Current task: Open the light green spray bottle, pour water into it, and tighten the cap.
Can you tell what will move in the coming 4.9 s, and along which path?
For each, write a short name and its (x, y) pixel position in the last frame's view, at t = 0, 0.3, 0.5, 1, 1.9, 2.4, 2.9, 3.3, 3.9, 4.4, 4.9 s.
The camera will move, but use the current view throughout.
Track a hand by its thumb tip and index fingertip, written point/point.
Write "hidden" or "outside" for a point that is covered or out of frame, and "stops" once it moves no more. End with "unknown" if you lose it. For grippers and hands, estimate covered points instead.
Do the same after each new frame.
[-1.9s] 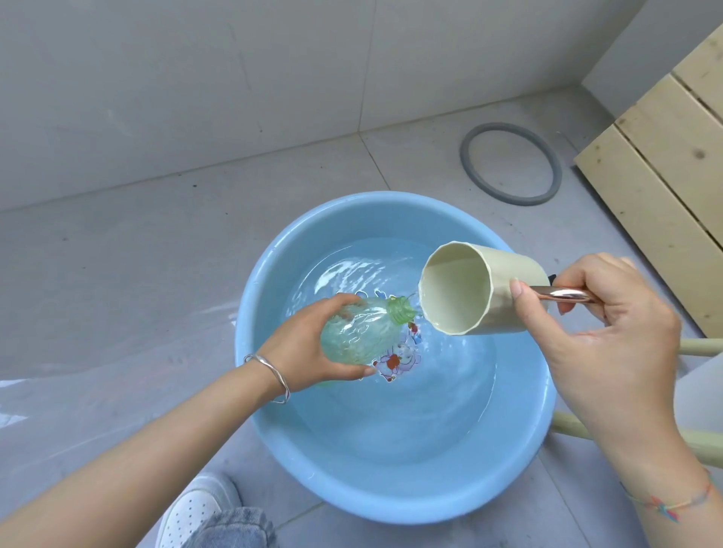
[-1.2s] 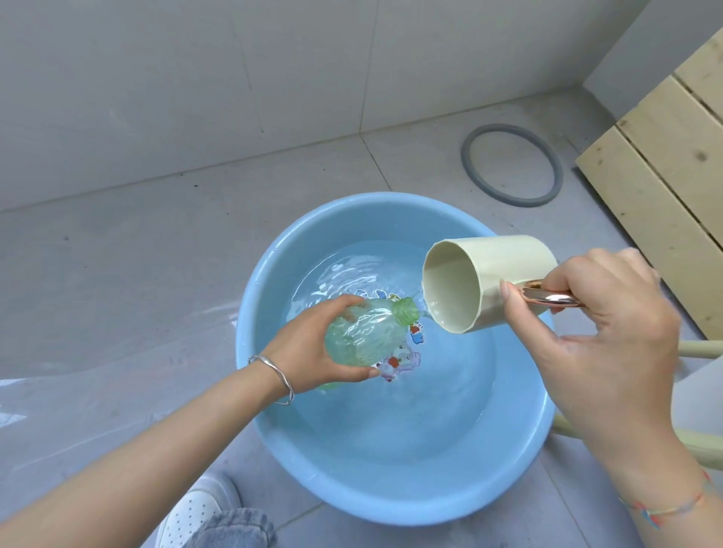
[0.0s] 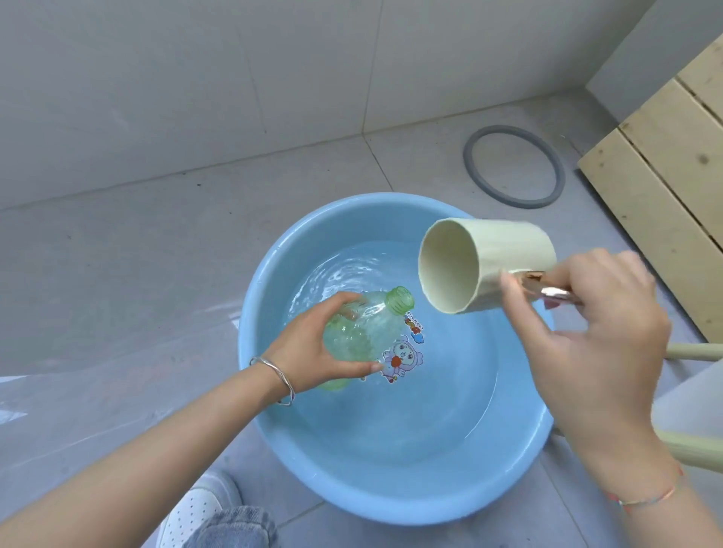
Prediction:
cream mug with copper ring handle: (483, 264) (444, 326) (439, 340) (439, 336) (467, 286) (471, 284) (477, 277) (481, 270) (471, 263) (468, 272) (461, 344)
left hand: (384, 369)/(370, 305) (373, 360)/(353, 302) (377, 360)/(353, 306) (374, 358)/(351, 306) (381, 372)/(364, 313) (381, 369)/(366, 312) (381, 369)/(363, 311) (379, 369)/(362, 309) (386, 372)/(365, 311) (386, 372)/(366, 314) (379, 368)/(360, 312)
right hand: (509, 271)/(538, 304) (457, 318)/(486, 335) (443, 340)/(475, 350) (450, 336)/(481, 352) (519, 287)/(547, 326) (504, 286)/(539, 319) (506, 279)/(540, 316) (506, 273)/(531, 310) (487, 281)/(506, 316) (495, 281)/(526, 319) (464, 353)/(484, 356)

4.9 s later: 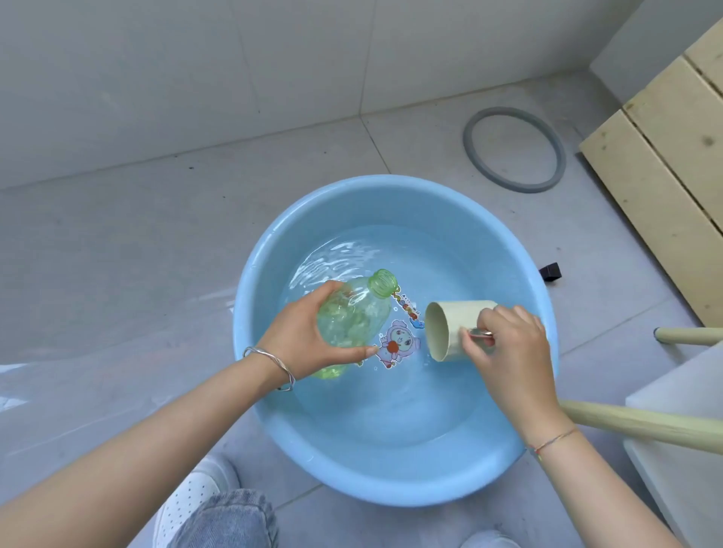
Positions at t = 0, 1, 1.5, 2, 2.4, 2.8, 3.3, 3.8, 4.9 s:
cream mug with copper ring handle: (459, 329) (462, 287) (461, 272) (471, 268) (476, 262) (478, 259) (473, 255) (454, 255) (447, 339)
right hand: (462, 338)/(482, 341) (514, 283)/(535, 318) (512, 275)/(552, 314) (514, 269)/(543, 302) (512, 264)/(540, 301) (512, 261)/(542, 305) (498, 261)/(517, 302) (463, 280)/(488, 319) (453, 345)/(471, 347)

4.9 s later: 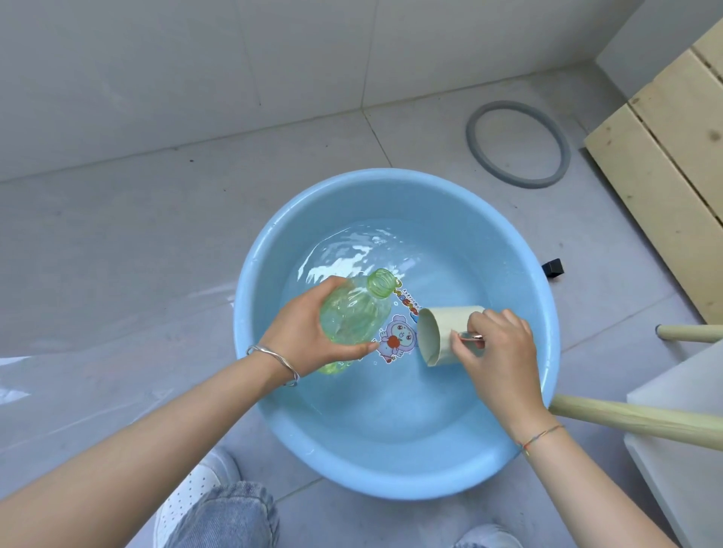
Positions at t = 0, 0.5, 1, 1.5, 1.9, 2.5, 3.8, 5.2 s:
cream mug with copper ring handle: (448, 334) (453, 291) (451, 269) (457, 264) (458, 254) (438, 248) (448, 327) (446, 257)
right hand: (454, 340)/(472, 342) (498, 285)/(531, 321) (504, 270)/(537, 306) (495, 263)/(522, 301) (491, 257)/(517, 296) (457, 266)/(475, 304) (465, 323)/(487, 337) (489, 257)/(519, 294)

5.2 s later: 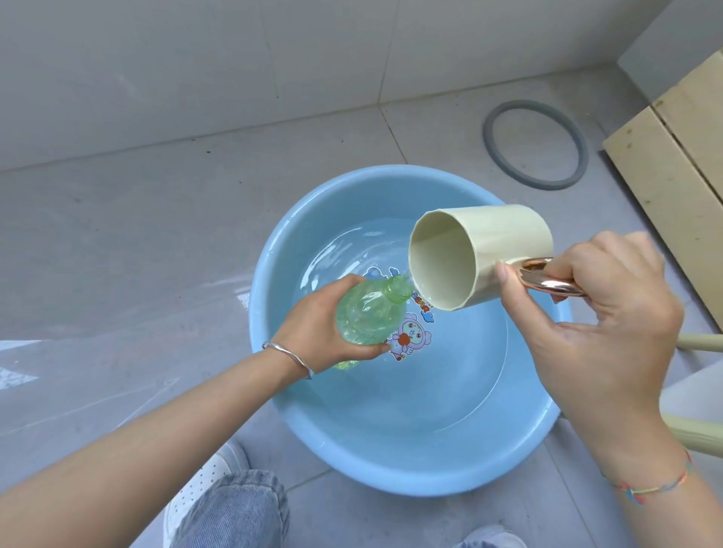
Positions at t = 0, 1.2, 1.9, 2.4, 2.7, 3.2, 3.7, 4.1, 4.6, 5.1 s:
cream mug with copper ring handle: (479, 255) (475, 242) outside hidden hidden hidden hidden hidden hidden hidden
light green textured spray bottle: (369, 313) (368, 310) (484, 240) hidden hidden hidden hidden hidden hidden hidden
left hand: (394, 345)/(374, 291) (394, 343)/(375, 286) (564, 302)/(498, 196) unknown
right hand: (513, 257)/(541, 296) (530, 252)/(561, 293) outside unknown

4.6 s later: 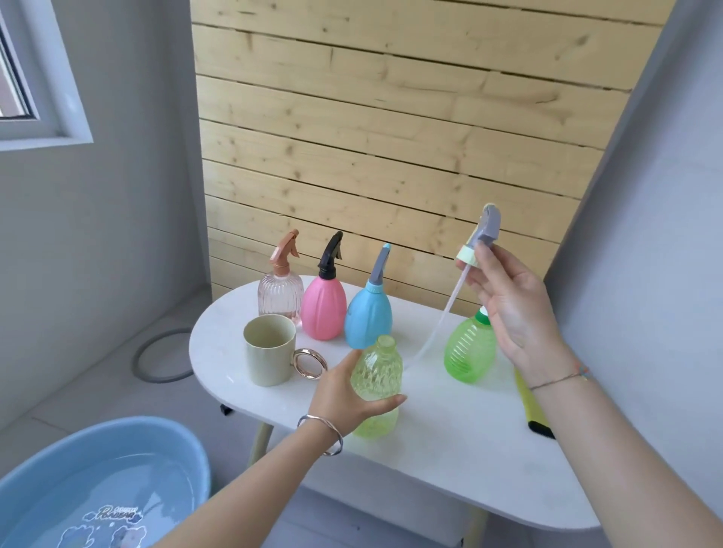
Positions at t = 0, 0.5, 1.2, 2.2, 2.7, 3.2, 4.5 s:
light green textured spray bottle: (376, 386) (377, 384) (377, 381) (387, 375) (391, 379) (401, 383) (405, 381)
grey spray head with pale green collar and tube: (483, 232) (484, 186) (402, 301) (404, 307) (410, 307) (420, 309) (423, 305)
left hand: (406, 396)/(376, 363) (405, 396)/(373, 354) (405, 395)/(374, 352) (414, 387)/(382, 350) (409, 406)/(381, 354) (422, 407)/(386, 355) (426, 407)/(390, 365)
right hand: (480, 247)/(469, 242) (479, 194)/(467, 198) (387, 329)/(384, 312) (384, 337)/(392, 322) (391, 340)/(395, 324) (399, 342)/(406, 326) (412, 341)/(408, 324)

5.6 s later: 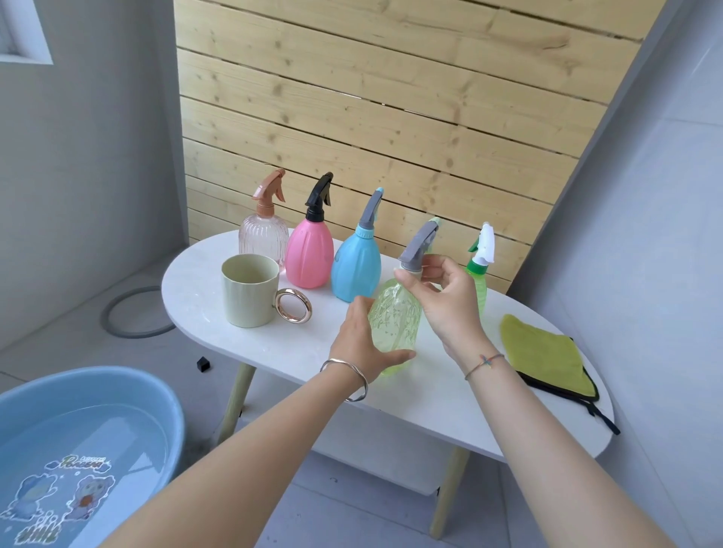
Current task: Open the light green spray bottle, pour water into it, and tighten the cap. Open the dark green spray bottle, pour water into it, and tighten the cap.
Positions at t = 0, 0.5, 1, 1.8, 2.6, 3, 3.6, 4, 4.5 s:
light green textured spray bottle: (394, 322) (395, 322) (394, 321) (401, 326) (404, 327) (408, 321) (407, 271) stops
grey spray head with pale green collar and tube: (418, 246) (419, 248) (421, 248) (431, 253) (433, 251) (439, 244) (431, 208) (426, 209) (426, 210)
left hand: (416, 350)/(377, 310) (415, 352)/(378, 312) (418, 351)/(377, 309) (426, 353)/(399, 300) (422, 347)/(396, 309) (378, 308)/(363, 276) (371, 268)/(348, 233) (376, 262)/(349, 235) (387, 253)/(355, 224)
right hand: (394, 270)/(409, 263) (403, 275)/(401, 260) (400, 270)/(399, 259) (401, 278)/(411, 262) (407, 283)/(414, 264) (411, 275)/(421, 263) (410, 235)/(417, 226) (407, 236)/(413, 227) (455, 238)/(489, 196)

